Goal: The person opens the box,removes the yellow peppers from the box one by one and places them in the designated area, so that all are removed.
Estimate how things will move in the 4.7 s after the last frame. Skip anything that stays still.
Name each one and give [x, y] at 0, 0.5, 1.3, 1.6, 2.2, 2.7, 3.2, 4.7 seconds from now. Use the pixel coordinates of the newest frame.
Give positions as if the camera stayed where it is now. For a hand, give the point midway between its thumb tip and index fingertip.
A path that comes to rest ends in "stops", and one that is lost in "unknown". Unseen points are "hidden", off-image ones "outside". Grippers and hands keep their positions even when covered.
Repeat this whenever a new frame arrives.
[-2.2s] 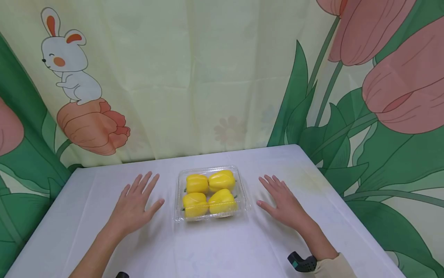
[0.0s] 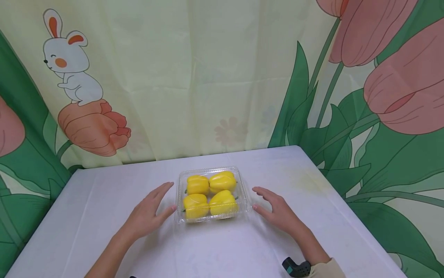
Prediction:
right hand: [254, 199] [254, 200] [252, 202] [250, 203] stops

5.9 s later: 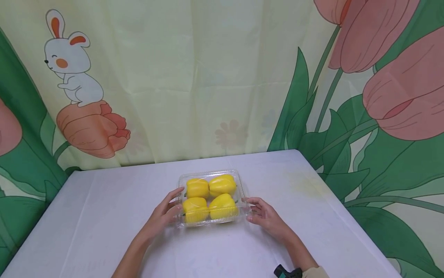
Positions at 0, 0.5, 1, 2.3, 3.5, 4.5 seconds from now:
right hand: [247, 209] [248, 210] [247, 212] [247, 214] [248, 206] [247, 200]

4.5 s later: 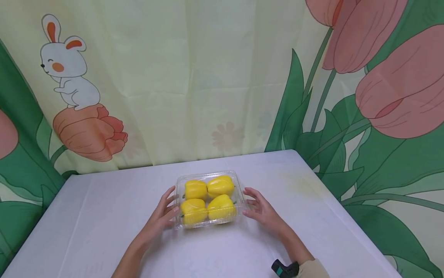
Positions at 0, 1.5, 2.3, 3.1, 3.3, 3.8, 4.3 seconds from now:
left hand: [179, 197] [177, 202] [179, 211] [180, 214] [181, 216] [180, 222] [180, 222]

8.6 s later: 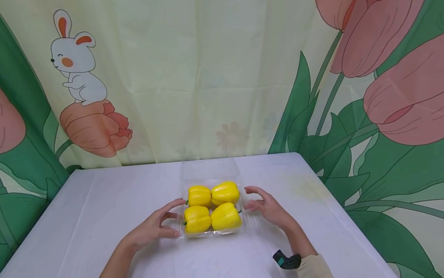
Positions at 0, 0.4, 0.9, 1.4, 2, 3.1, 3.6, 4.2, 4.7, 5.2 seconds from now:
left hand: [185, 217] [185, 217] [182, 212] [179, 202] [182, 199] stops
right hand: [247, 196] [246, 196] [248, 194] [248, 192] [244, 191] [240, 189] [236, 190] [232, 191] stops

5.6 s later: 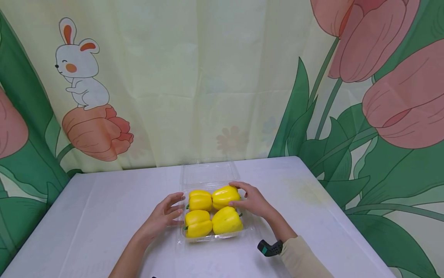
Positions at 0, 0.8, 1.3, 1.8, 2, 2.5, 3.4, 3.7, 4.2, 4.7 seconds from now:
yellow bell pepper: [226, 197] [226, 198] [227, 197] [228, 195] [228, 194] [231, 192] [235, 192] stops
right hand: [231, 194] [231, 193] [231, 193] [232, 192] [234, 191] [237, 189] [242, 188] stops

